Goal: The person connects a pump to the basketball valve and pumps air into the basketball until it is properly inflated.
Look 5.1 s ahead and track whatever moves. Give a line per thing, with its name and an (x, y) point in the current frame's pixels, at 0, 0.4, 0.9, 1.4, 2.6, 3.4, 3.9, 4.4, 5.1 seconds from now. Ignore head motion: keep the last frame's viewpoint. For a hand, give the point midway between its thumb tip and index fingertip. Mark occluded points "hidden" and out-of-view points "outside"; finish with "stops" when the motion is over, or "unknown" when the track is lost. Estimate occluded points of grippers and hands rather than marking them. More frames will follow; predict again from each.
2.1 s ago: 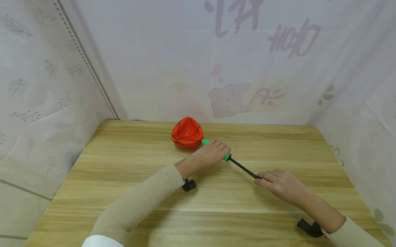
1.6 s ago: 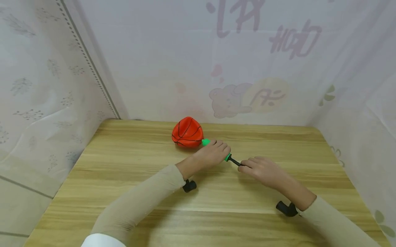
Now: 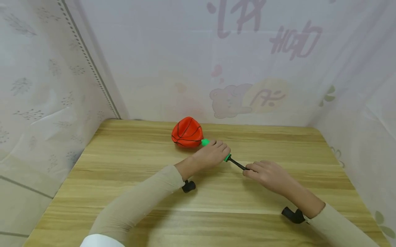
right hand: (242, 175) (231, 167) (246, 177) (253, 182) (241, 175) (249, 181) (232, 169) (239, 174) (254, 183)

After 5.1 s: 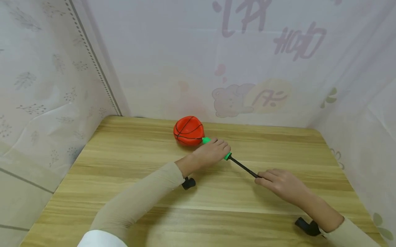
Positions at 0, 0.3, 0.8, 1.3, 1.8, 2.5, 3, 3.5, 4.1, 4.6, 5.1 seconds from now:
right hand: (255, 182) (244, 175) (232, 165) (246, 174) (254, 180) (233, 165) (238, 169) (252, 179) (246, 175) (232, 166) (230, 165)

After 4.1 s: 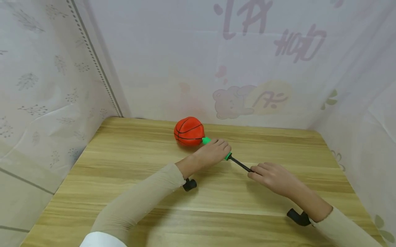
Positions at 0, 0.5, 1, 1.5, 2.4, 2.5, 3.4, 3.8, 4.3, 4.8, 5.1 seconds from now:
right hand: (247, 176) (233, 167) (231, 166) (243, 176) (245, 176) (241, 174) (241, 174) (253, 182) (244, 176) (229, 164) (234, 167)

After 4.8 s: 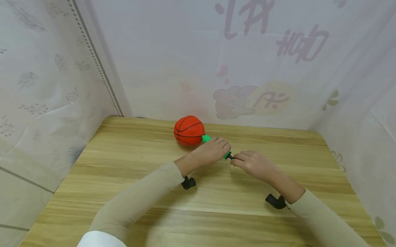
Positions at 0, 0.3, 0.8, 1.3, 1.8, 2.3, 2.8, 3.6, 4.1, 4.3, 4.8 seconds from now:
right hand: (229, 165) (234, 168) (252, 180) (241, 173) (231, 166) (250, 181) (243, 174) (237, 172) (255, 182) (251, 179) (231, 165)

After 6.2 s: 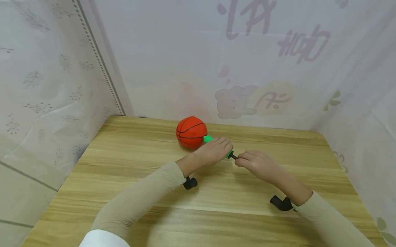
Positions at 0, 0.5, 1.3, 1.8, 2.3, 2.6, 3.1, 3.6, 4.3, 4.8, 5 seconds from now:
right hand: (235, 166) (239, 169) (246, 172) (231, 163) (252, 179) (256, 181) (235, 165) (246, 173) (243, 171) (235, 167) (246, 173)

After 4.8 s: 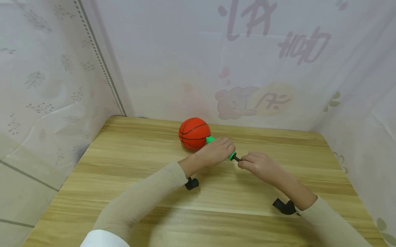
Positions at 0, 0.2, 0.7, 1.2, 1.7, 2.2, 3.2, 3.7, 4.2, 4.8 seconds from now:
right hand: (235, 167) (246, 173) (256, 179) (236, 167) (252, 176) (250, 177) (259, 182) (245, 171) (242, 169) (258, 181)

